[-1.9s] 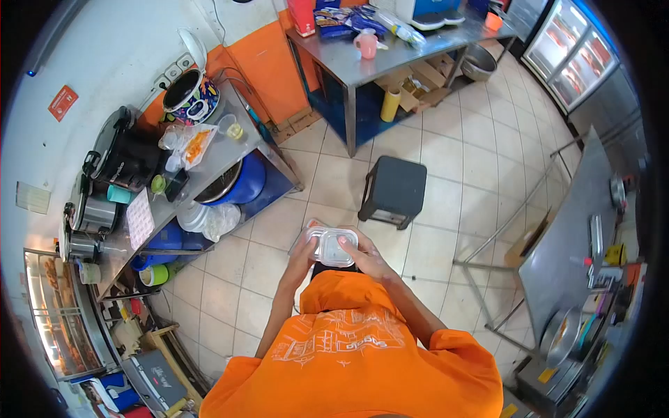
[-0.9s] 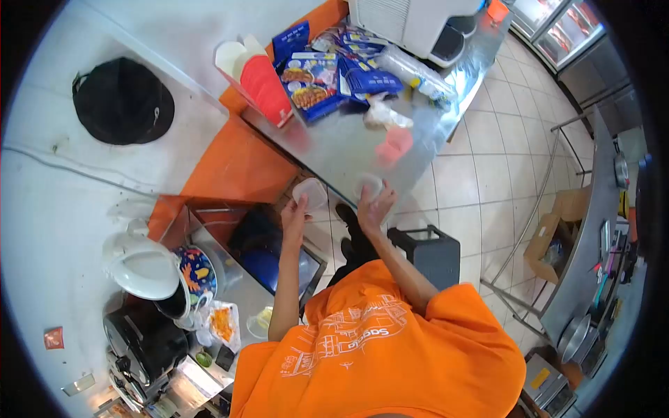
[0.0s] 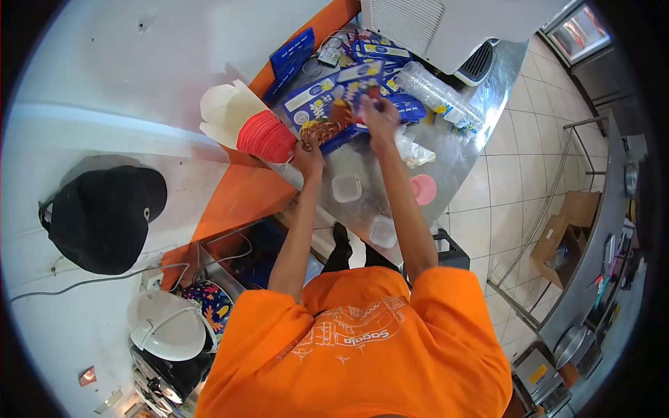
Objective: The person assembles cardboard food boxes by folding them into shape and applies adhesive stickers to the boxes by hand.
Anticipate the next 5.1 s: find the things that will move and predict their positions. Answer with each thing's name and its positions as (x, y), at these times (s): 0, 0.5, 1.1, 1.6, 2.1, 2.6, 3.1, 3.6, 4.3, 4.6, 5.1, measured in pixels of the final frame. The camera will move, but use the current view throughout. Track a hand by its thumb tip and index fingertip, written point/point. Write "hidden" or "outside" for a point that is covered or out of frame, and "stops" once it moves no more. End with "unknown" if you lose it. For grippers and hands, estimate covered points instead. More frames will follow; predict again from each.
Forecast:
blue cardboard food box: (358, 90) (424, 183) (405, 185) (319, 173) (331, 174) (321, 197) (329, 207) (344, 213) (339, 209) (367, 228) (356, 258)
blue cardboard food box: (317, 111) (328, 97) (301, 264) (284, 300) (287, 292) (297, 279) (258, 293) (267, 277) (291, 276) (271, 279) (268, 273)
left hand: (314, 135)/(308, 142) (310, 110)/(305, 106) (331, 199)/(350, 200) (290, 221)/(303, 230) (302, 225)/(311, 223) (318, 215)/(287, 171) (264, 221)/(285, 201) (297, 217)/(296, 195) (321, 217)/(308, 185) (298, 231)/(301, 196) (325, 253)/(315, 239)
right hand: (360, 98)/(368, 99) (450, 200)/(446, 202) (414, 239)/(432, 232) (331, 256)/(346, 238) (351, 228)/(389, 199) (327, 246)/(331, 221) (398, 220)/(411, 192) (391, 217)/(401, 180) (336, 254)/(330, 230) (427, 211)/(428, 183) (363, 242)/(342, 226)

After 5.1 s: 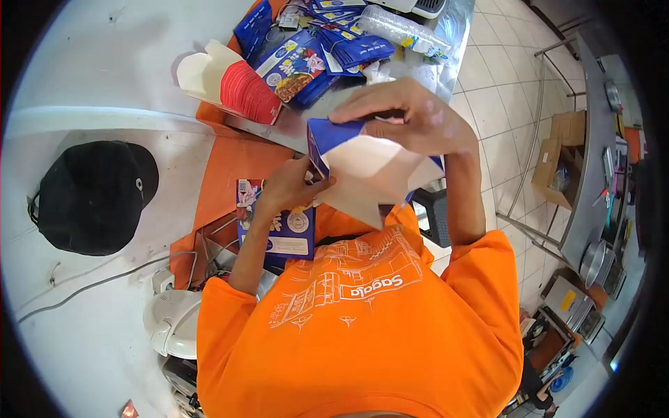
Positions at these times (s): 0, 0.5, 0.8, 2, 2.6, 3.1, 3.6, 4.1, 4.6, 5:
blue cardboard food box: (366, 169) (283, 134) (292, 131) (389, 158) (389, 150) (382, 144) stops
blue cardboard food box: (277, 222) (269, 245) (284, 244) (336, 220) (331, 215) (302, 186) (328, 193) (340, 196) (340, 207) (337, 212)
left hand: (332, 182)/(318, 174) (268, 181)/(275, 184) (274, 179)/(278, 182) (361, 177)/(354, 180) (360, 162)/(345, 165) (240, 127)/(262, 146) (245, 183)/(260, 200) (238, 281)/(318, 247) (307, 228)/(268, 221) (296, 244)/(274, 237)
right hand: (368, 124)/(343, 111) (390, 145)/(391, 136) (382, 174)/(385, 145) (384, 188)/(398, 156) (386, 178)/(394, 157) (315, 210)/(312, 168) (327, 251)/(353, 131) (364, 261)/(379, 112) (396, 223)/(398, 123) (477, 191)/(399, 166)

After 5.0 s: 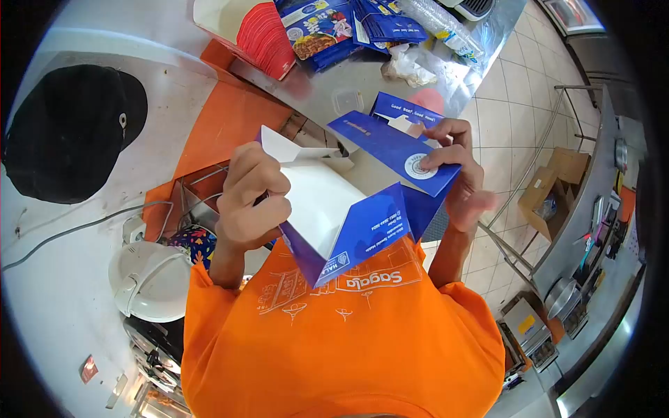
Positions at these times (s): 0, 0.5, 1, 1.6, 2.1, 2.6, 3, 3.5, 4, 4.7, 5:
small clear plastic container: (347, 100) (347, 100) (347, 100) (347, 100) (347, 100) (347, 100) (321, 117) (272, 152) (273, 151) (275, 150) (268, 170)
blue cardboard food box: (406, 115) (406, 115) (406, 115) (406, 115) (406, 115) (406, 115) (406, 115) (406, 115) (406, 115) (387, 135) (393, 139)
blue cardboard food box: (355, 193) (329, 166) (340, 179) (358, 178) (367, 121) (285, 169) (240, 150) (262, 148) (279, 138) (253, 142) (255, 165)
left hand: (298, 219)/(275, 208) (303, 208)/(307, 210) (323, 217)/(329, 211) (302, 168)/(303, 168) (329, 151)/(327, 126) (242, 171)/(249, 158) (218, 179)/(219, 170) (231, 174)/(232, 163) (247, 167)/(250, 154) (223, 174)/(222, 162) (222, 195)/(220, 181)
right hand: (506, 209)/(429, 158) (404, 166)/(401, 137) (382, 122)/(386, 77) (415, 181)/(405, 155) (418, 127)/(419, 123) (344, 159)/(341, 154) (331, 104)/(330, 84) (274, 173)/(280, 125) (286, 182)/(277, 144) (400, 145)/(399, 154) (396, 148)/(427, 145)

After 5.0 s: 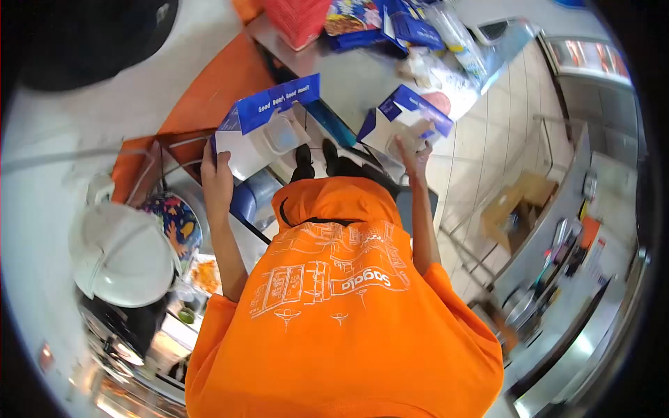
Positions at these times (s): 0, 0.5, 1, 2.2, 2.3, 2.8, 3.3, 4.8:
small clear plastic container: (282, 134) (302, 257) (334, 299) (307, 378) (304, 381) hidden hidden hidden
small clear plastic container: (398, 147) hidden hidden hidden hidden (285, 404) (320, 413) outside
blue cardboard food box: (403, 130) (402, 112) (399, 99) (239, 369) (242, 377) (296, 405) (328, 414) outside
blue cardboard food box: (266, 127) (294, 245) (325, 293) (307, 375) (305, 378) (317, 393) (345, 402) outside
left hand: (223, 153)/(219, 139) (285, 277)/(266, 269) (330, 318)/(316, 313) (327, 379)/(323, 375) (325, 381)/(322, 377) (318, 394)/(316, 390) (348, 403)/(348, 400) outside
right hand: (399, 140)/(424, 143) (394, 142)/(416, 128) (397, 130)/(411, 112) (262, 373)/(238, 361) (260, 379)/(237, 370) (291, 406)/(279, 405) (325, 416)/(317, 415) outside

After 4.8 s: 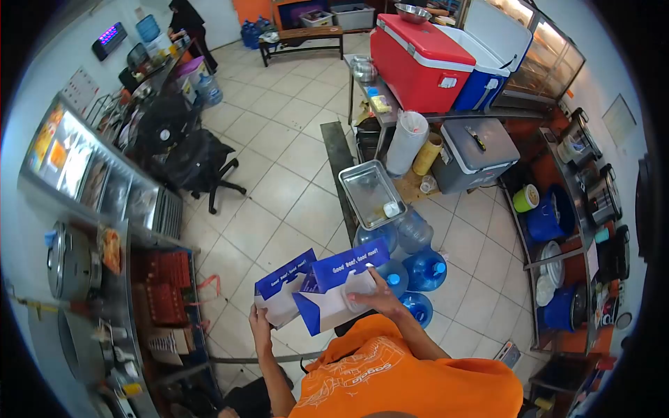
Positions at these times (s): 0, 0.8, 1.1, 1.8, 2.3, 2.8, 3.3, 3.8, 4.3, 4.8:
small clear plastic container: hidden hidden hidden hidden hidden (394, 18) (437, 24) (470, 32) hidden hidden
small clear plastic container: (358, 300) (264, 112) (271, 78) (315, 24) (353, 13) (405, 16) (441, 23) (462, 32) hidden hidden
blue cardboard food box: (341, 286) (251, 106) (265, 70) (315, 19) (355, 9) (409, 13) (446, 21) (468, 30) (480, 37) (482, 40)
blue cardboard food box: (283, 289) (247, 136) (254, 97) (288, 42) (340, 20) (392, 17) (436, 24) (469, 31) (476, 36) (476, 31)
left hand: (263, 308)/(265, 299) (229, 144)/(233, 151) (239, 102)/(241, 108) (282, 40)/(284, 43) (332, 16)/(333, 20) (384, 11)/(384, 15) (429, 16)/(427, 19) (464, 23)/(462, 27) (471, 30)/(470, 32) (478, 27)/(477, 29)
right hand: (349, 298)/(362, 267) (257, 108)/(266, 101) (265, 73)/(277, 76) (313, 20)/(322, 25) (353, 10)/(359, 14) (405, 13)/(410, 18) (442, 21)/(445, 27) (463, 29)/(465, 35) (477, 37)/(483, 43) (478, 38)/(480, 41)

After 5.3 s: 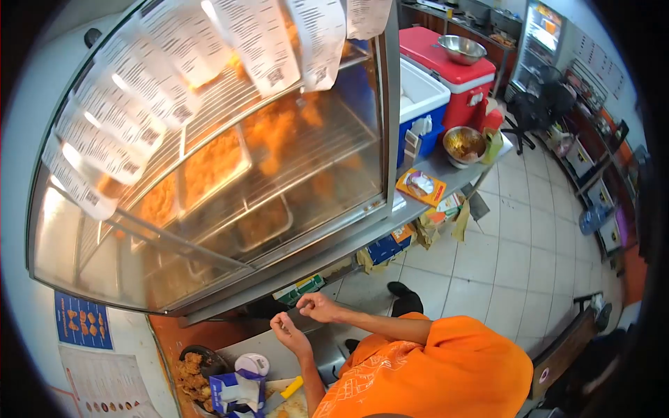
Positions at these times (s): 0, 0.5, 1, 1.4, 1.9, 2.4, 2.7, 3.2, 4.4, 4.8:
left hand: (285, 317)/(287, 315) (371, 251)/(386, 221) (362, 255)/(388, 232) (366, 253)/(383, 246) (369, 247)/(382, 254) (362, 241)/(379, 254) (331, 258)/(357, 242) (303, 218)/(336, 198) (360, 322)/(361, 324) (390, 317)/(388, 319)
right hand: (300, 311)/(298, 306) (355, 224)/(362, 249) (370, 232)/(395, 252) (366, 251)/(397, 257) (368, 268)/(397, 269) (372, 274)/(373, 284) (359, 220)/(333, 261) (379, 249)/(363, 281) (399, 314)/(407, 311) (360, 286)/(355, 284)

